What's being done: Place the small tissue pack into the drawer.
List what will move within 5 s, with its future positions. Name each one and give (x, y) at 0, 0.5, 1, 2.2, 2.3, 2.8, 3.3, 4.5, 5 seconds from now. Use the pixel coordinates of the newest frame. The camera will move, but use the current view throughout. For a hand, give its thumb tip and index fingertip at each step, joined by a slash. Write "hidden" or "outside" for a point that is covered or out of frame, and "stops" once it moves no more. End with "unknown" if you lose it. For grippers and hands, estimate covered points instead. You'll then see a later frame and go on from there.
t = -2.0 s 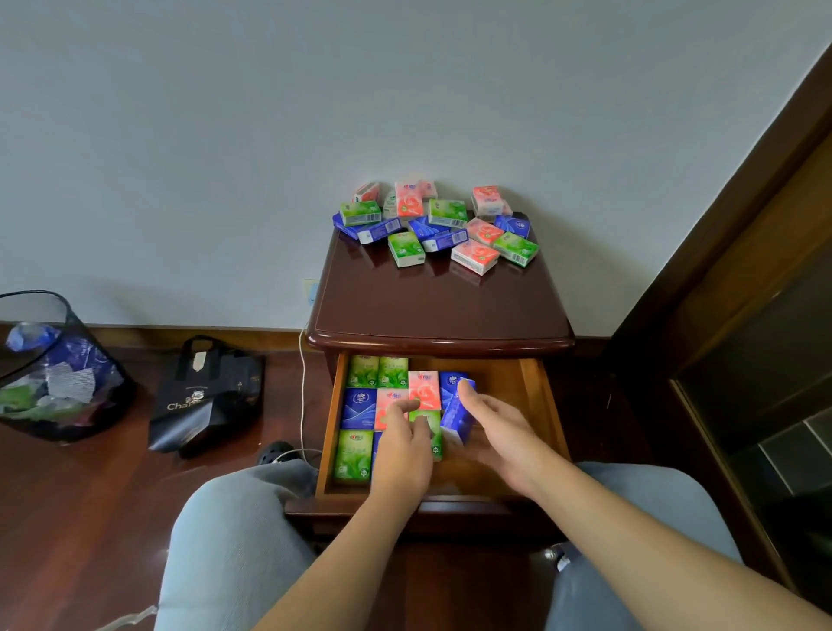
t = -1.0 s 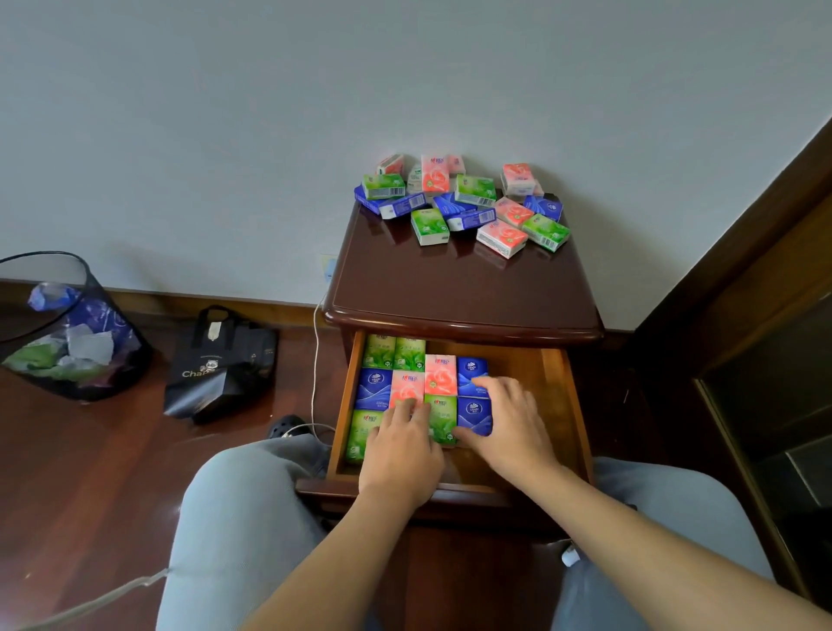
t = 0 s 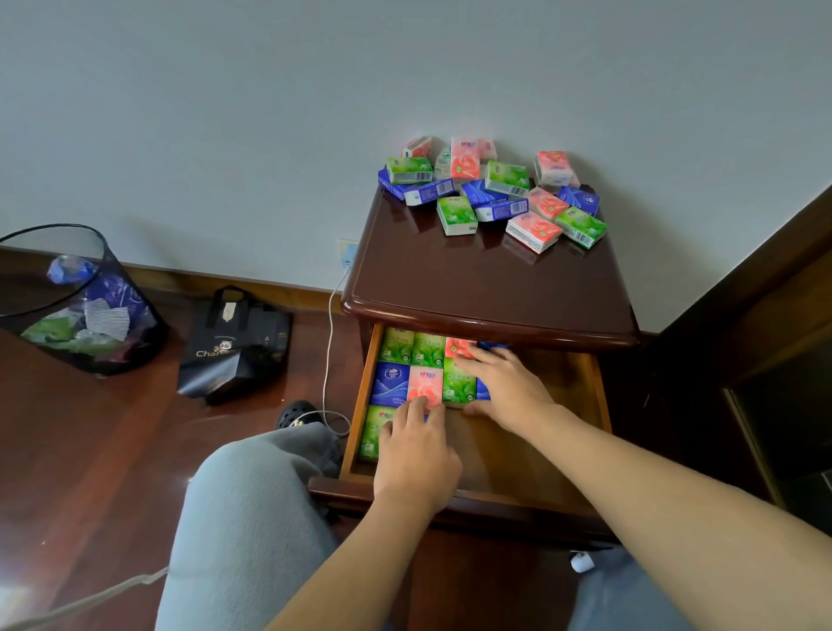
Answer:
blue tissue pack: (482, 388) (494, 386) (493, 363) stops
green tissue pack: (458, 383) (460, 383) (460, 359) stops
green tissue pack: (456, 215) (456, 215) (456, 215) (456, 215) (456, 215) (456, 215) (459, 232) (392, 399) (393, 394)
pink tissue pack: (533, 232) (533, 232) (533, 232) (533, 232) (533, 232) (533, 232) (539, 253) (498, 403) (472, 403)
left hand: (443, 441)/(438, 398) (443, 442)/(436, 399) (444, 442)/(438, 399) (473, 343)/(475, 306) (480, 317)/(481, 279) (486, 265)/(464, 216) (483, 247)/(455, 228) (427, 416)/(389, 370) (406, 390)/(394, 369)
right hand: (461, 402)/(457, 347) (469, 413)/(523, 384) (467, 381)/(508, 368) (550, 295)/(562, 278) (543, 298)/(567, 272) (522, 260)/(554, 223) (524, 258)/(569, 247) (490, 385)/(490, 396) (469, 396)/(483, 392)

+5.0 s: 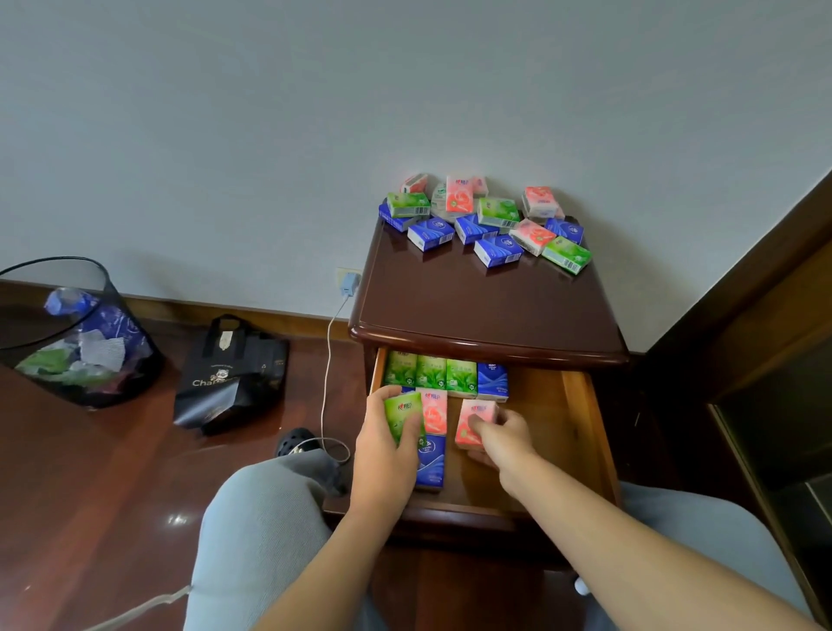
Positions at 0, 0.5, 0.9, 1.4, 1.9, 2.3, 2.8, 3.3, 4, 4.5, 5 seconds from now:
green tissue pack: (403, 414) (410, 419) (414, 422) (453, 421) (502, 427) (493, 417) stops
blue tissue pack: (430, 233) (430, 233) (430, 233) (430, 233) (430, 233) (430, 233) (430, 233) (430, 233) (430, 233) (438, 239) (432, 295)
blue tissue pack: (498, 250) (498, 250) (498, 250) (498, 250) (498, 250) (498, 250) (498, 250) (498, 250) (498, 250) (496, 263) (489, 265)
left hand: (415, 409)/(404, 390) (423, 414)/(409, 391) (423, 415)/(410, 395) (438, 398)/(447, 385) (472, 437)/(473, 407) (472, 444)/(471, 405) (471, 446)/(468, 406) (465, 388)/(467, 366) (448, 284)/(427, 245) (446, 256)/(422, 243) (437, 311)/(421, 288)
right hand: (471, 416)/(485, 412) (465, 416)/(483, 417) (473, 414)/(478, 412) (458, 409)/(460, 403) (503, 420)/(515, 419) (498, 412)/(519, 398) (498, 409)/(510, 398) (523, 354)/(530, 386) (483, 275)/(510, 240) (479, 273)/(523, 247) (480, 274)/(496, 262)

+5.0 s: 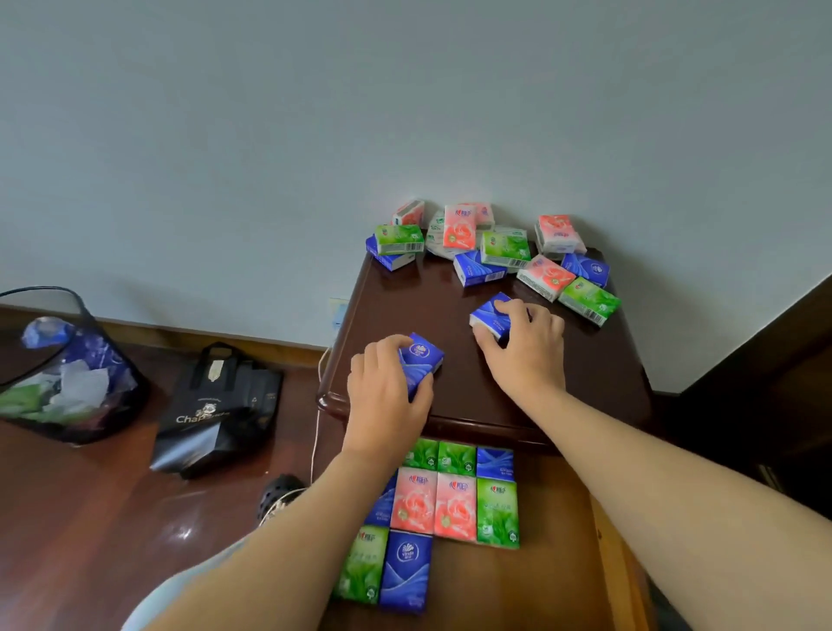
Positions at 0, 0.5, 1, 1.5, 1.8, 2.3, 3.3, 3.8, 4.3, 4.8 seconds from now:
blue tissue pack: (419, 359) (379, 510) (388, 542) (392, 540) (394, 542) (450, 565) (495, 569) stops
blue tissue pack: (493, 316) (494, 487) (460, 570) (453, 560) stops
left hand: (424, 380)/(405, 350) (411, 538)/(367, 475) (414, 555)/(380, 505) (405, 549)/(384, 504) (399, 539)/(388, 507) (426, 535)/(439, 527) (434, 598)/(443, 538) (462, 587)/(448, 528) (419, 386)/(409, 354) (409, 288)/(380, 245)
right hand: (481, 328)/(501, 311) (474, 492)/(495, 458) (448, 580)/(465, 565) (441, 560)/(468, 565) (442, 555)/(470, 562) (436, 558)/(454, 529) (494, 576)/(522, 544) (502, 533)/(532, 526) (488, 391)/(500, 373) (459, 325)/(474, 298)

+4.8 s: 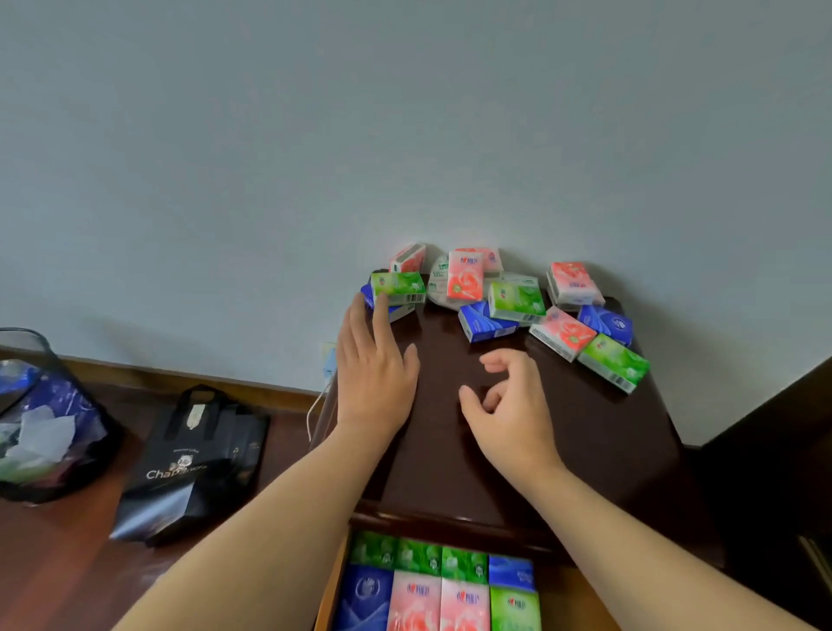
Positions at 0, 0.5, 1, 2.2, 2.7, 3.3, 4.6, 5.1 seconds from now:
green tissue pack: (398, 288) (410, 294) (420, 366) (422, 370) (472, 542) outside outside (611, 628)
green tissue pack: (516, 299) (516, 299) (516, 299) (535, 413) outside (558, 607) outside (561, 601)
left hand: (408, 347)/(375, 298) (407, 316)/(403, 293) (432, 391)/(413, 373) (437, 387)/(414, 348) (491, 575)/(489, 525) outside/(469, 615) outside/(562, 619) outside/(593, 620)
right hand: (465, 392)/(483, 363) (457, 395)/(478, 366) (496, 369)/(526, 338) (570, 392)/(540, 387) outside/(611, 625) outside/(565, 618) outside/(628, 627) outside/(608, 583)

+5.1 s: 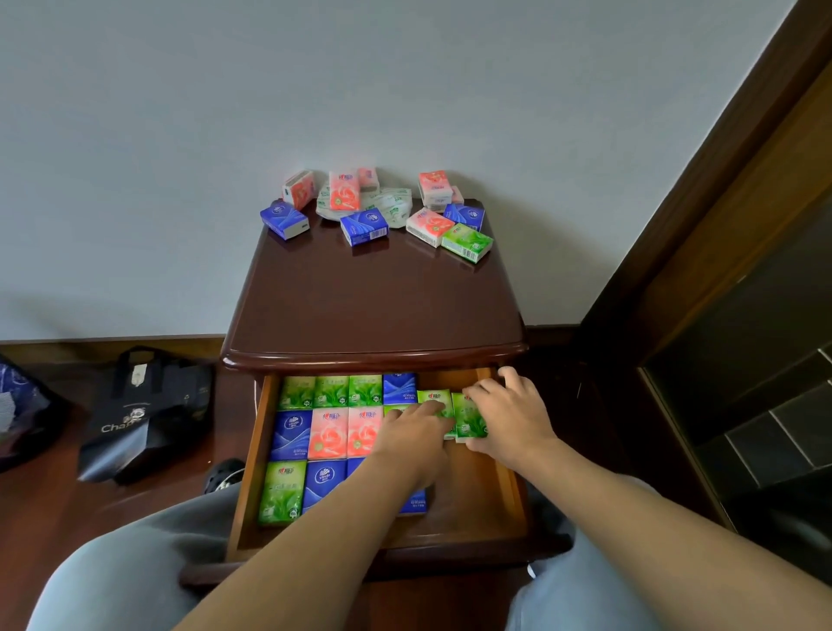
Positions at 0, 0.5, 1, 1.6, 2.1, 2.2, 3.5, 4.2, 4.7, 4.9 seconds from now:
green tissue pack: (467, 242) (467, 242) (467, 242) (467, 242) (467, 242) (467, 242) (427, 278) (425, 275) (436, 309) (465, 399)
blue tissue pack: (364, 225) (364, 225) (364, 225) (364, 225) (364, 225) (364, 225) (377, 235) (369, 277) (354, 397) (370, 448)
left hand: (436, 440)/(454, 410) (437, 440)/(453, 412) (431, 455)/(453, 411) (382, 336)/(369, 300) (378, 309)/(362, 277) (378, 310)/(362, 278) (389, 249)/(366, 222) (379, 279)/(347, 255) (378, 400)/(341, 382) (395, 460)/(354, 422)
right hand: (460, 436)/(464, 387) (455, 436)/(462, 372) (464, 439)/(461, 391) (452, 325)/(456, 297) (446, 259)/(477, 227) (447, 257)/(474, 234) (410, 283)/(436, 260) (422, 280)/(426, 258) (427, 325)/(453, 310) (444, 407)/(473, 392)

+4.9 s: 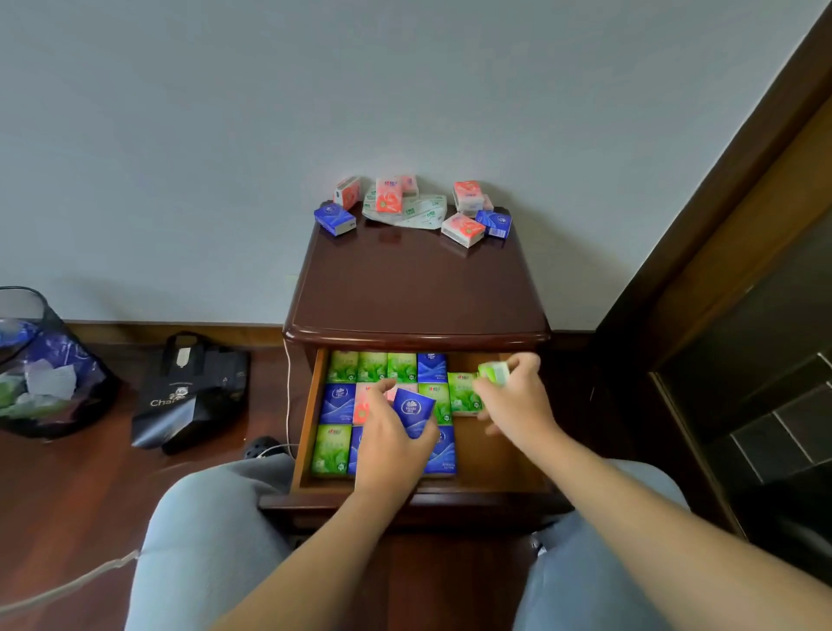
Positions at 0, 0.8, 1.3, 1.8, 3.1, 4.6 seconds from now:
green tissue pack: (494, 375) (470, 438) (470, 434) (466, 435) (466, 435) (464, 385)
blue tissue pack: (412, 411) (409, 423) (407, 422) (422, 423) (497, 439) (493, 384)
left hand: (434, 421)/(400, 387) (428, 436)/(410, 397) (427, 433)/(408, 397) (421, 403)/(423, 394) (452, 447)/(447, 422) (448, 456)/(444, 414)
right hand: (476, 380)/(502, 369) (487, 439)/(484, 438) (480, 430)/(487, 437) (443, 468)/(445, 396) (483, 469)/(476, 407) (470, 399)/(476, 394)

